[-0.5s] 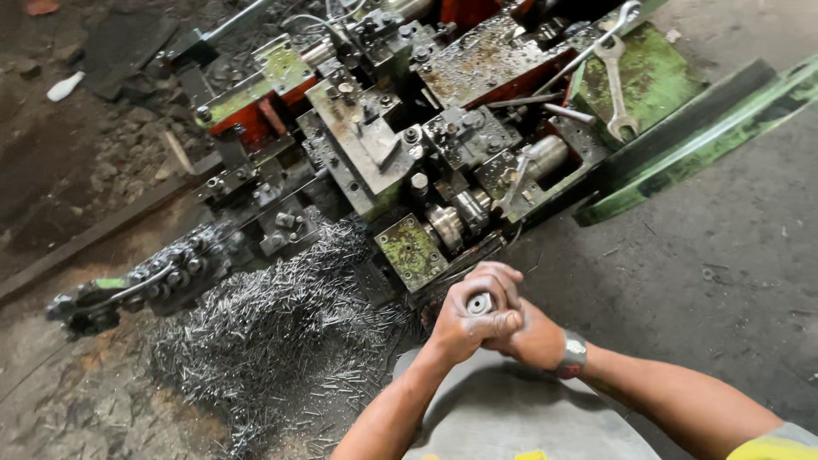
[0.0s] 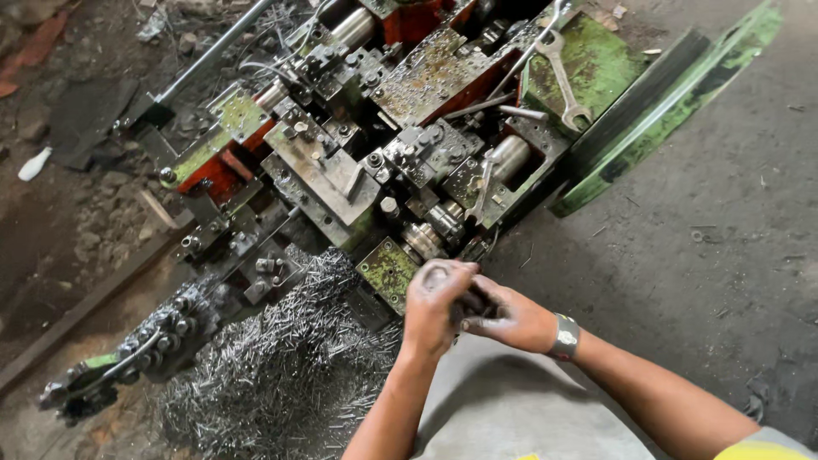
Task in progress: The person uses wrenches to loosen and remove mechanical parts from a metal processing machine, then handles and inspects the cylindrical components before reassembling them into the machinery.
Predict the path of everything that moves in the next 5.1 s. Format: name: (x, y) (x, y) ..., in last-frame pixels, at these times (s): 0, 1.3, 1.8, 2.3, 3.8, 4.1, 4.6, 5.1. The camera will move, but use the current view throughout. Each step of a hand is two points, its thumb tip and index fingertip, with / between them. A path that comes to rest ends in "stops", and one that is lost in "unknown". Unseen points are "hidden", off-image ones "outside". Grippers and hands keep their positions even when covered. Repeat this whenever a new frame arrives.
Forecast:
cylindrical metal part with hex end: (447, 284) (458, 290) (409, 291) (402, 296) (410, 319) (439, 320) (446, 307) (412, 313)
left hand: (461, 277)/(459, 280) (463, 309)/(457, 281) (372, 340)/(367, 327) (370, 356)/(371, 347) (422, 304)/(416, 308) (448, 322)/(438, 324) (456, 306)/(443, 310) (410, 312)/(403, 304)
right hand: (468, 325)/(458, 295) (468, 320)/(456, 297) (419, 305)/(412, 294) (410, 309)/(410, 299) (431, 339)/(417, 309) (459, 339)/(444, 324) (457, 330)/(443, 297) (436, 323)/(430, 316)

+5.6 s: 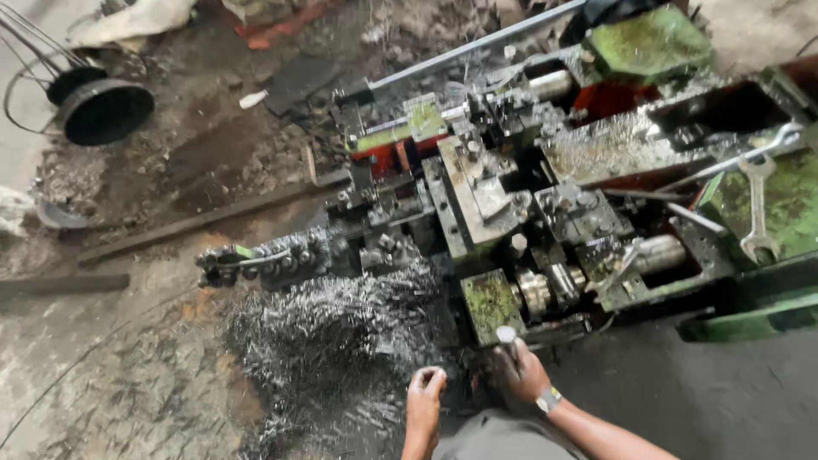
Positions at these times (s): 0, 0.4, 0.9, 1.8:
cylindrical metal part with hex end: (507, 341) (499, 340) (486, 344) (625, 380)
left hand: (442, 377)/(443, 376) (439, 364)/(440, 364) (513, 336)/(504, 332) (669, 399)/(653, 391)
right hand: (497, 354)/(502, 347) (494, 351)/(500, 351) (489, 368)/(495, 355) (601, 400)/(600, 378)

